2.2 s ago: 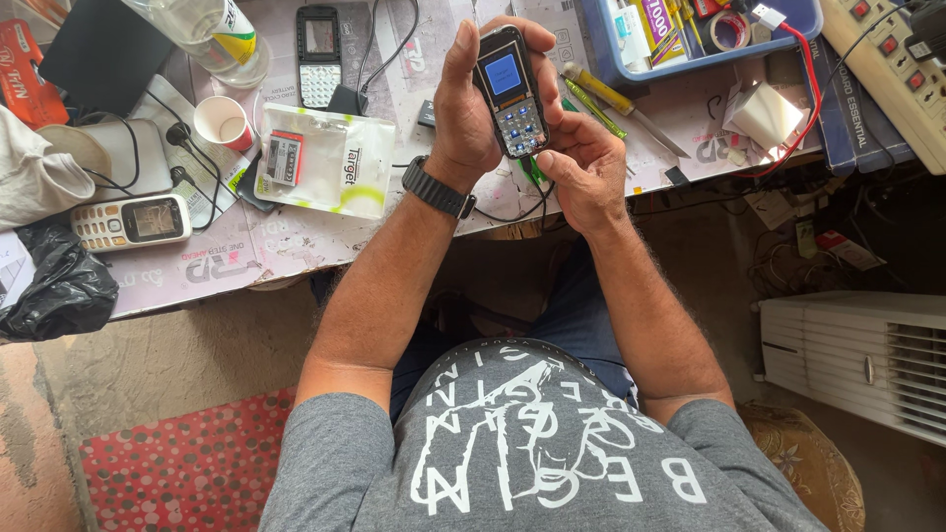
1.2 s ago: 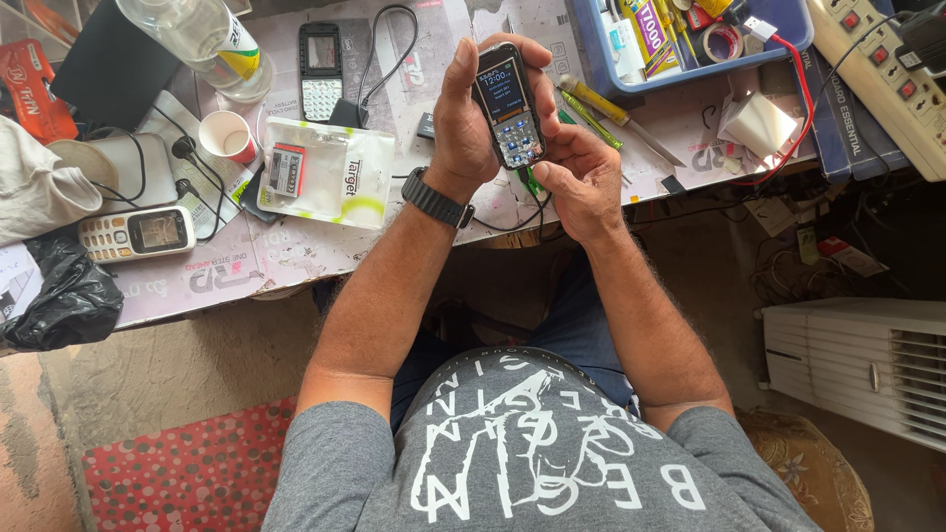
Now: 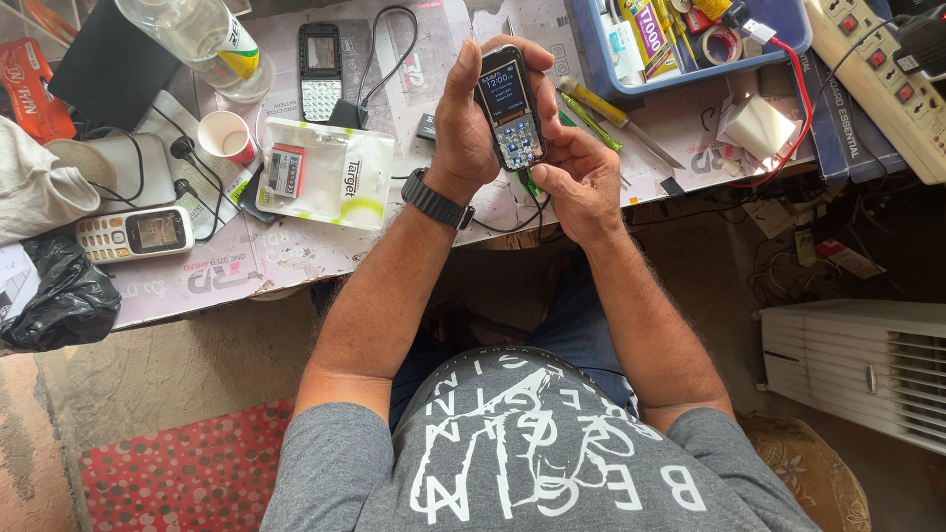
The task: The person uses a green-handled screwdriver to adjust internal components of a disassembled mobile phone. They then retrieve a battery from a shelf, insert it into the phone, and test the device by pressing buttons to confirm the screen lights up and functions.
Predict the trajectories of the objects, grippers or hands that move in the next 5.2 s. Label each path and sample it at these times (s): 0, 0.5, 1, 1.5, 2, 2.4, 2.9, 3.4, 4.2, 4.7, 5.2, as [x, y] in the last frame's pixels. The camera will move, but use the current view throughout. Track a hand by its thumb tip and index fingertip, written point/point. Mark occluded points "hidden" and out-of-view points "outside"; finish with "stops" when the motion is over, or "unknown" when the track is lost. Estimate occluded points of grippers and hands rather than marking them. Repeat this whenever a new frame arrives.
black keypad phone without front cover: [510, 109] [510, 109] [488, 102] [492, 105] [497, 99] [498, 98] [499, 99] [498, 98] [494, 113] [500, 106] [469, 101]
black charging cable: [540, 210] [538, 210] [542, 203] [528, 179] [534, 177] [535, 176] [537, 176] [536, 175] [531, 181] [538, 182] [545, 180]
left hand: [462, 49]/[543, 63] [463, 50]/[541, 63] [428, 46]/[506, 63] [429, 49]/[506, 63] [433, 45]/[516, 48] [436, 42]/[518, 46] [439, 43]/[519, 46] [439, 41]/[520, 45] [420, 57]/[502, 83] [437, 45]/[516, 52] [404, 47]/[469, 68]
right hand: [537, 171]/[537, 132] [535, 171]/[535, 134] [539, 162]/[562, 123] [507, 172]/[532, 154] [511, 171]/[533, 157] [510, 169]/[531, 161] [511, 168]/[530, 160] [512, 168]/[529, 159] [515, 167]/[525, 172] [527, 170]/[537, 176] [520, 170]/[532, 159]

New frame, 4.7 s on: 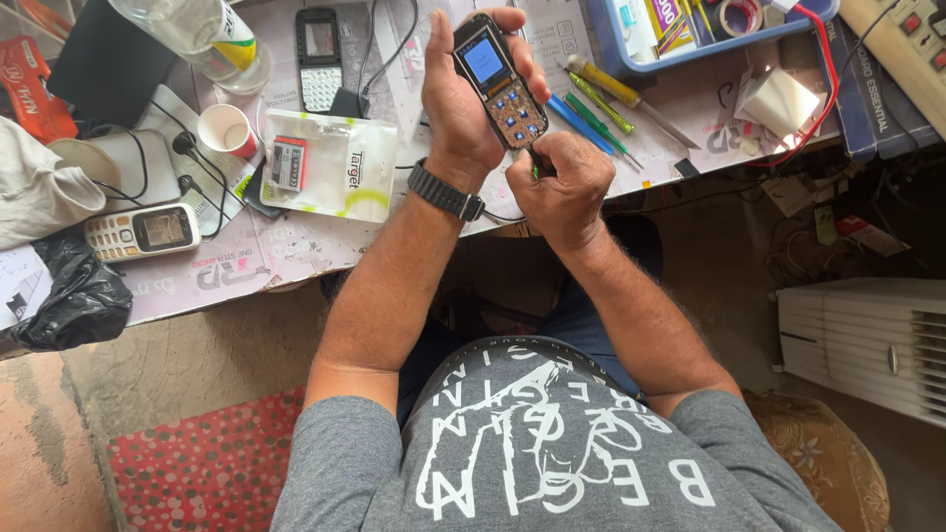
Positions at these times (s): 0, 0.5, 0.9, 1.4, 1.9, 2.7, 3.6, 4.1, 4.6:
black keypad phone without front cover: [500, 83] [467, 78] [465, 89] [466, 89] [461, 85] [464, 86] [461, 85] [408, 102] [304, 210]
black charging cable: [541, 163] [548, 159] [531, 160] [529, 157] [529, 155] [533, 157] [532, 156] [551, 179] [524, 216]
left hand: [431, 19]/[514, 23] [397, 23]/[466, 43] [394, 31]/[466, 45] [391, 33]/[469, 48] [391, 32]/[462, 49] [403, 29]/[460, 53] [388, 35]/[453, 51] [304, 50]/[387, 59] [205, 177]/[291, 161]
right hand: [529, 150]/[539, 156] [521, 150]/[534, 138] [505, 154]/[514, 141] [503, 149]/[510, 138] [501, 142]/[511, 134] [502, 142]/[512, 136] [502, 145]/[513, 137] [568, 49]/[562, 79] [487, 51]/[493, 52]

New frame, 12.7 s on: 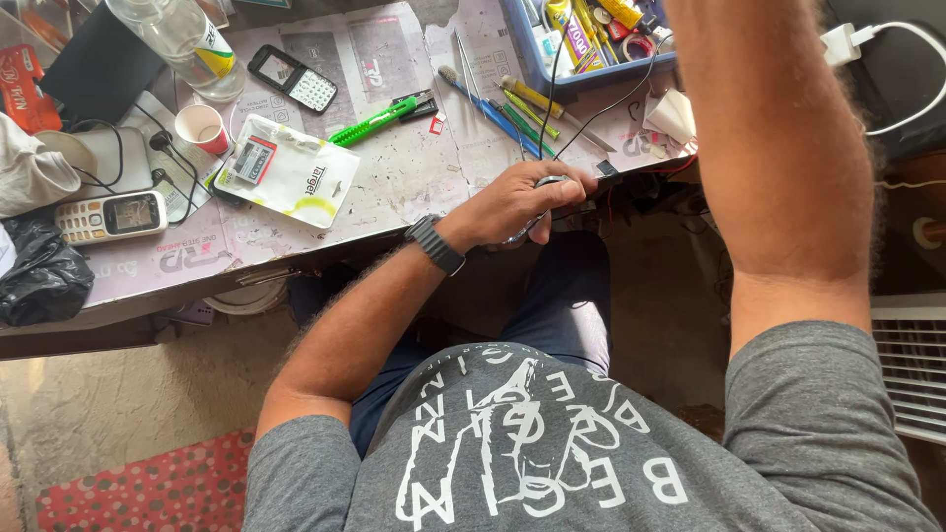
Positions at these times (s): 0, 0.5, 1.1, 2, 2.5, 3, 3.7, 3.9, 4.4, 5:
black keypad phone without front cover: [540, 204] [367, 158] [424, 169] [428, 175] [429, 175] [429, 176] [430, 180] [430, 180] [430, 178] [423, 171]
black charging cable: hidden hidden [459, 201] [467, 202] [470, 200] [476, 190] [466, 187] [466, 187] [466, 191] [470, 206]
left hand: [571, 185]/[581, 199] [307, 107]/[373, 109] [363, 129]/[406, 128] [390, 138]/[419, 141] [392, 138]/[424, 140] [394, 139]/[425, 142] [395, 143]/[427, 148] [395, 145]/[426, 149] [411, 138]/[439, 141] [398, 128]/[413, 132]

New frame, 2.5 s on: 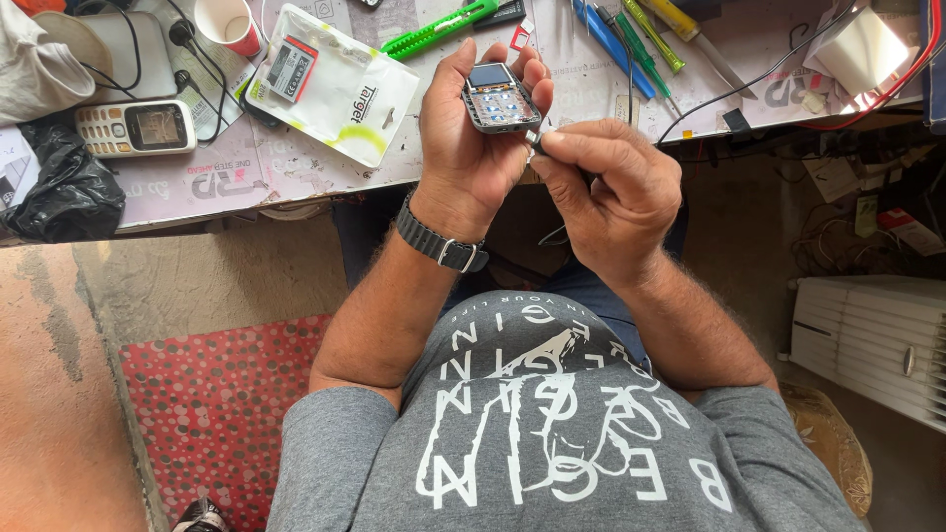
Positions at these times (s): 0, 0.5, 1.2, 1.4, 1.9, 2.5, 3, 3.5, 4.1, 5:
black keypad phone without front cover: [498, 98] [498, 98] [499, 101] [498, 101] [499, 101] [493, 93] [489, 90] [493, 96] [520, 77] [521, 97]
black charging cable: [550, 149] [560, 137] [547, 129] [547, 129] [545, 132] [547, 154] [543, 156] [562, 131] [574, 112] [588, 140]
left hand: [460, 44]/[498, 50] [462, 46]/[499, 52] [462, 50]/[500, 59] [462, 53]/[499, 60] [483, 48]/[516, 53] [468, 35]/[486, 39] [463, 41]/[469, 23] [470, 45]/[489, 35] [474, 112]/[442, 51] [529, 136]/[531, 114]
right hand: [536, 157]/[555, 142] [510, 148]/[543, 109] [501, 133]/[522, 108] [502, 133]/[523, 108] [499, 138]/[522, 113] [520, 152]/[537, 138] [519, 154]/[536, 139] [521, 137]/[549, 97] [542, 116]/[553, 97] [565, 149]/[575, 130]

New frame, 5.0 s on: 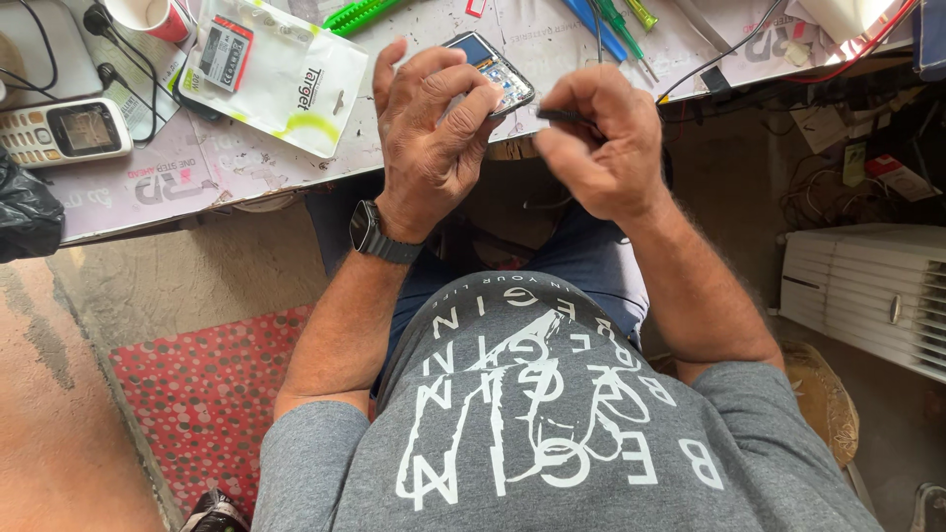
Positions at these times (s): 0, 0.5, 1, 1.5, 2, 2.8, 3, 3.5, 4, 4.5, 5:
black keypad phone without front cover: [489, 74] [482, 70] [490, 73] [478, 70] [466, 68] [463, 70] [465, 71] [466, 72] [472, 83] [491, 52] [472, 59]
black charging cable: [563, 117] [529, 121] [534, 125] [539, 124] [533, 124] [531, 130] [534, 130] [537, 132] [525, 133] [533, 141] [513, 146]
left hand: [501, 115]/[501, 93] [499, 108]/[496, 90] [503, 110]/[506, 92] [483, 115]/[513, 87] [492, 117]/[504, 86] [500, 123]/[507, 94] [502, 128]/[510, 98] [505, 129]/[514, 99] [494, 130]/[509, 107] [471, 100]/[424, 29] [493, 104]/[485, 11]
right hand: [540, 127]/[549, 107] [513, 126]/[523, 113] [520, 126]/[527, 114] [524, 122]/[530, 112] [517, 120]/[523, 110] [515, 129]/[523, 121] [519, 130]/[527, 122] [519, 131]/[528, 120] [519, 87]/[513, 67] [546, 86]/[546, 62] [529, 95]/[526, 74]

